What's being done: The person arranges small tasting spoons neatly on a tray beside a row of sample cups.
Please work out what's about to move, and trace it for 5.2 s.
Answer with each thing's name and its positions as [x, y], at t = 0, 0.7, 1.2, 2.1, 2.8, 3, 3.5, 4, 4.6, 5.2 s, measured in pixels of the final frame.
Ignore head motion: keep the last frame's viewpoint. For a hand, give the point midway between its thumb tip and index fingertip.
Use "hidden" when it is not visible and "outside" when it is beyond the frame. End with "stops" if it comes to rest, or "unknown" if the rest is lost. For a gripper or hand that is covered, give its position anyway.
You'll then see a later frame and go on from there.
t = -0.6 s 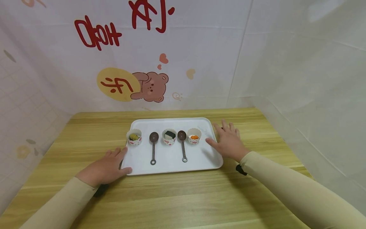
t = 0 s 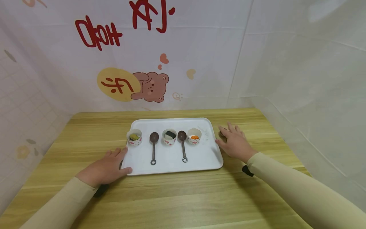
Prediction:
right hand: [218, 134] [225, 138] [228, 142] [230, 150] stops

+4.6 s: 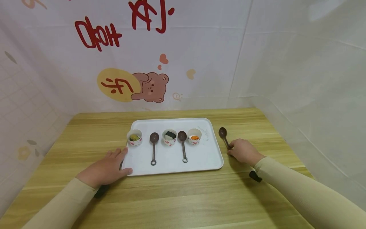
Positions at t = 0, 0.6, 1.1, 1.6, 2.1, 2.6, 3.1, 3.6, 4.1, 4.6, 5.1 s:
brown tasting spoon: [225, 140] [226, 138] [224, 136] [221, 136] [217, 137] [213, 139] [211, 140] [210, 141] stops
right hand: [229, 152] [229, 151] [227, 149] [223, 149] [218, 150] [215, 153] [214, 154] [213, 155] [212, 155] [212, 154] [215, 157]

